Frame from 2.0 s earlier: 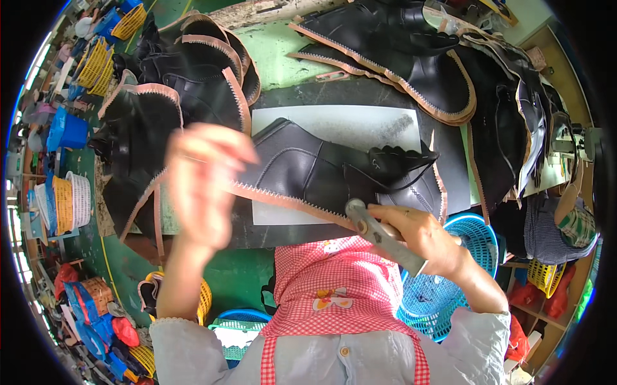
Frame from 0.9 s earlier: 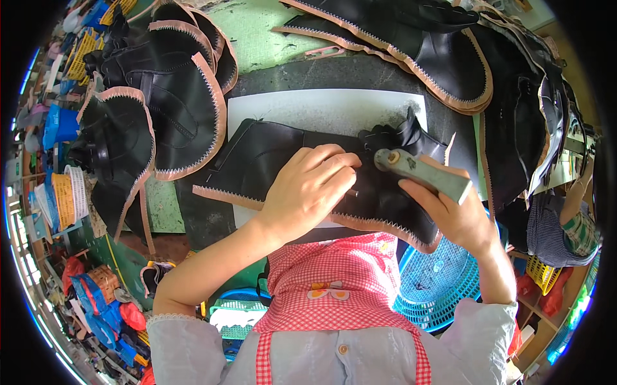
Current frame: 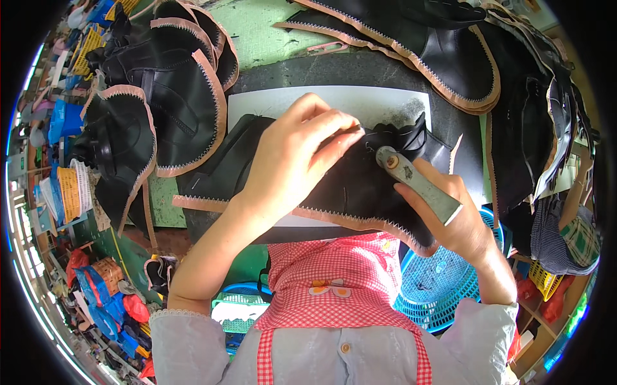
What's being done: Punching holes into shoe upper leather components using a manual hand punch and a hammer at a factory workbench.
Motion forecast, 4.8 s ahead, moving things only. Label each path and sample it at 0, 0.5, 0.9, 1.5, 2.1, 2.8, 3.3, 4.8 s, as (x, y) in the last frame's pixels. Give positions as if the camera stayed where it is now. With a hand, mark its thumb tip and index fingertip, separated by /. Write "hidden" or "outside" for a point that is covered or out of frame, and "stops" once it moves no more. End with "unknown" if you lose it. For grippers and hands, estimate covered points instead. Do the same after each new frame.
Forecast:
metal hammer with wooden handle: (416, 183) (417, 183) (419, 182) (428, 185) (504, 195) (413, 183) (461, 179) (401, 193)
small metal hole punch: (355, 129) (352, 137) (353, 129) (355, 131) (378, 159) (336, 128) (350, 144) hidden
left hand: (344, 138)/(351, 117) (360, 149)/(364, 142) (363, 143)/(364, 139) (361, 148)/(365, 141) (370, 167)/(370, 157) (345, 138)/(348, 134) (350, 155)/(349, 146) (366, 148)/(342, 130)
right hand: (403, 189)/(412, 186) (404, 192)/(409, 184) (403, 192)/(412, 183) (407, 200)/(412, 189) (436, 208)/(437, 182) (400, 208)/(394, 195) (423, 200)/(427, 184) (379, 213)/(385, 202)

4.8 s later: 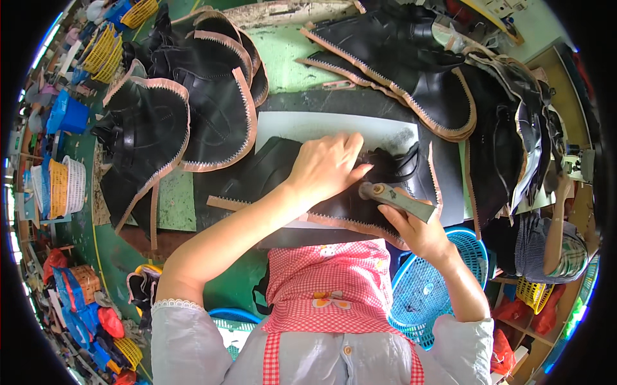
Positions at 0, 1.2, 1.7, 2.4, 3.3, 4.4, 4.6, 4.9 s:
metal hammer with wooden handle: (397, 200) (411, 95) (407, 189) (382, 245) (414, 180) (407, 190) (409, 190) (461, 170)
small metal hole punch: hidden hidden (262, 355) (326, 181) (359, 181) (351, 154) (351, 152) (363, 164)
black leather shoe upper: (337, 193) (151, 96) (144, 116) stops
black leather shoe upper: (400, 58) (391, 46) (331, 122) (324, 174) (334, 179) (342, 182) (343, 182) (342, 187)
left hand: (368, 166)/(350, 150) (136, 89)/(118, 96) (257, 372)/(259, 362) (339, 217)/(324, 210) (354, 185)/(352, 174) (359, 164)/(363, 155) (358, 163)/(360, 159) (363, 170)/(363, 163)
right hand: (380, 218)/(384, 209) (416, 105)/(420, 95) (406, 184)/(401, 170) (387, 250)/(390, 237) (401, 190)/(411, 183) (394, 192)/(402, 190) (395, 193)/(403, 190) (428, 183)/(426, 171)

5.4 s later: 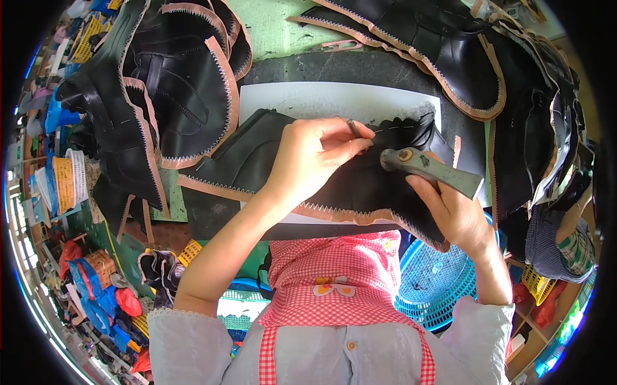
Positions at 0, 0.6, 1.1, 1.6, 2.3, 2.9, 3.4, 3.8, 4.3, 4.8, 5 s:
metal hammer with wooden handle: (431, 169) (424, 178) (445, 173) (412, 186) (410, 190) (452, 76) (491, 57) (380, 245) (423, 196) (426, 200) (430, 184)
small metal hole punch: (355, 130) (344, 123) (343, 135) (335, 128) hidden hidden hidden hidden (367, 182) (377, 166) (375, 146)
black leather shoe upper: (339, 183) (336, 179) (337, 182) (333, 182) (334, 170) (105, 78) (154, 49) (153, 97) stops
black leather shoe upper: (424, 29) (424, 29) (424, 29) (424, 29) (424, 29) (424, 29) (426, 1) (336, 171) (338, 177) (338, 180) (343, 181)
left hand: (361, 144)/(366, 138) (353, 140)/(358, 132) (352, 146)/(351, 139) (343, 140)/(348, 133) (343, 117)/(330, 118) (60, 102)/(49, 136) (124, 95)/(117, 92) (244, 168)/(230, 177) (358, 190)/(362, 173) (370, 173)/(368, 164) (376, 155)/(360, 152)
right hand: (413, 183)/(413, 168) (405, 192)/(411, 183) (418, 190)/(424, 171) (395, 201)/(397, 191) (389, 203)/(397, 197) (445, 84)/(456, 71) (475, 57)/(473, 46) (388, 244)/(389, 226) (425, 197)/(431, 187) (424, 199)/(430, 191) (417, 191)/(426, 187)

